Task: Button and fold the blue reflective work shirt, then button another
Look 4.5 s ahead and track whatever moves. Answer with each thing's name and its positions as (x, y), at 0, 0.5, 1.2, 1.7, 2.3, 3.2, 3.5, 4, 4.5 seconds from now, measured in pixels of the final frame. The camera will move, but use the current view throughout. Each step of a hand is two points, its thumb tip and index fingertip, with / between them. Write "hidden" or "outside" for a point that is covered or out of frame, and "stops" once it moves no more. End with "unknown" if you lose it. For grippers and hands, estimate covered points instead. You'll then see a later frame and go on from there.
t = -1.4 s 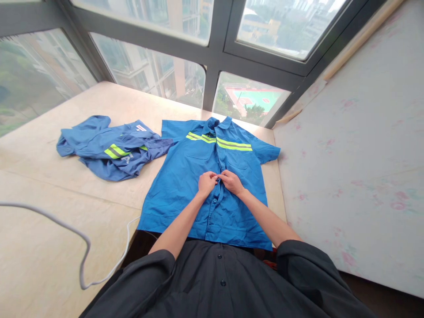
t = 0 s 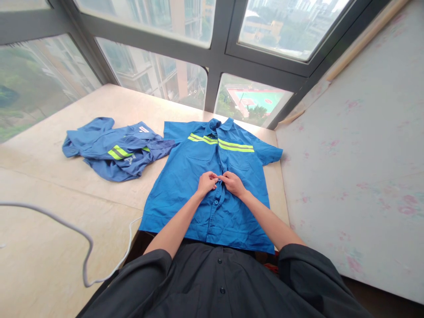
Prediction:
left hand: (217, 179)/(218, 179) (220, 183)/(219, 177) (217, 182)/(219, 181) (218, 181)/(218, 180) (217, 181)/(217, 181) (216, 179)/(217, 177) (216, 179)/(216, 177) (214, 184)/(219, 180) (216, 194)/(219, 181)
right hand: (223, 178)/(216, 178) (222, 179)/(217, 180) (222, 178)/(217, 180) (221, 177)/(218, 179) (221, 177)/(218, 178) (219, 180)/(219, 179) (219, 181)/(220, 180) (230, 181)/(231, 173) (232, 185)/(232, 175)

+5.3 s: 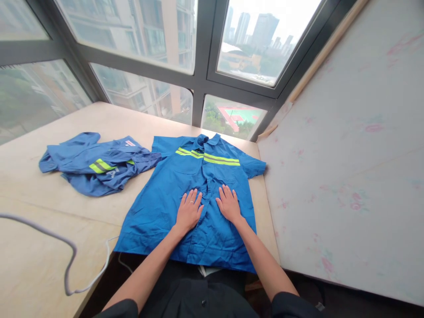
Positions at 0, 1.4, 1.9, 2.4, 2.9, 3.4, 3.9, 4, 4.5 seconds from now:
left hand: (202, 206)/(203, 194) (202, 181)/(204, 179) (203, 183)/(206, 181) (204, 181)/(206, 178) (205, 181)/(207, 177) (210, 178)/(207, 179) (209, 182)/(207, 184) stops
right hand: (217, 199)/(218, 188) (213, 178)/(205, 177) (209, 178)/(205, 179) (208, 180)/(205, 180) (210, 178)/(206, 174) (210, 177)/(206, 170) (210, 175)/(210, 167) (211, 174)/(211, 167) (217, 177)/(212, 166)

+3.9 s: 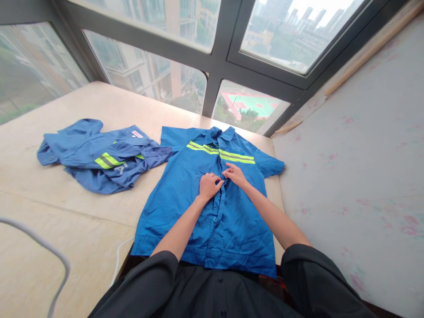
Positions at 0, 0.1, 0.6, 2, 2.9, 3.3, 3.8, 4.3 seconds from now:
right hand: (223, 173)/(223, 164) (225, 172)/(224, 164) (230, 175)/(226, 163) (224, 176)/(223, 177) stops

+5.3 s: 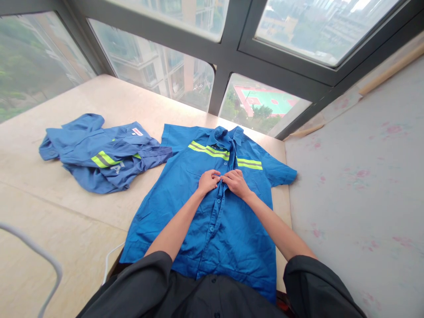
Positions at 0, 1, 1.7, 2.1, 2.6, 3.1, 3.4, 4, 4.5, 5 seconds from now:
left hand: (219, 178)/(221, 175) (219, 183)/(222, 180) (218, 181)/(221, 176) (219, 181)/(223, 179) (219, 180)/(222, 180) (221, 179)/(222, 180) (220, 178)/(221, 179) (219, 185)/(227, 179) (220, 186)/(224, 177) (223, 166)/(222, 165)
right hand: (224, 179)/(220, 180) (226, 179)/(221, 181) (225, 176)/(223, 177) (225, 178)/(223, 181) (222, 181)/(223, 184) (222, 182)/(223, 182) (222, 182)/(223, 182) (231, 171)/(233, 164) (238, 156)/(240, 150) (231, 160)/(225, 158)

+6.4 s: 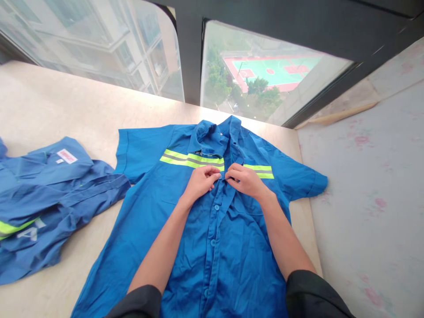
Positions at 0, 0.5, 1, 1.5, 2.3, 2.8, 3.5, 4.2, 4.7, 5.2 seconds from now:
left hand: (221, 175)/(221, 173) (222, 175)/(221, 173) (222, 174)/(220, 174) (220, 175)/(222, 169) (215, 181)/(221, 174) (216, 177)/(219, 171) (209, 172)/(217, 165) (208, 169)/(210, 153) stops
right hand: (228, 177)/(225, 181) (226, 178)/(223, 181) (226, 176)/(219, 175) (224, 176)/(216, 174) (224, 175)/(217, 178) (224, 171)/(223, 167) (220, 178)/(222, 181) (230, 164)/(229, 159) (229, 159)/(231, 147) (230, 146)/(219, 130)

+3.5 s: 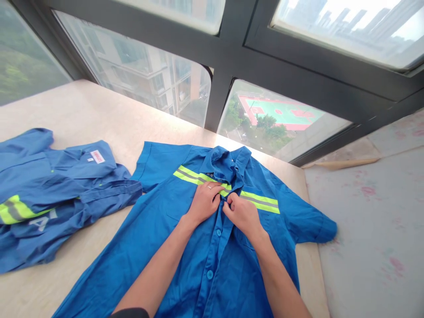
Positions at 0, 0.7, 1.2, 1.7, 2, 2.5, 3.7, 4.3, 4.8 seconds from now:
bright blue reflective work shirt: (211, 254) (211, 253) (210, 251) (212, 252) (211, 252) (212, 250) (213, 248) stops
left hand: (217, 194)/(225, 189) (216, 190)/(221, 176) (216, 189)/(221, 176) (214, 188)/(219, 177) (213, 187)/(215, 171) (215, 180)/(219, 175) (231, 173)/(234, 168) (231, 170)/(232, 168) (232, 169)/(231, 167)
right hand: (226, 203)/(227, 205) (238, 190)/(237, 185) (237, 185)/(240, 173) (239, 172)/(231, 157) (238, 174)/(228, 168) (243, 175)/(235, 168) (238, 175)/(233, 174) (241, 169)/(235, 169) (240, 174)/(232, 175)

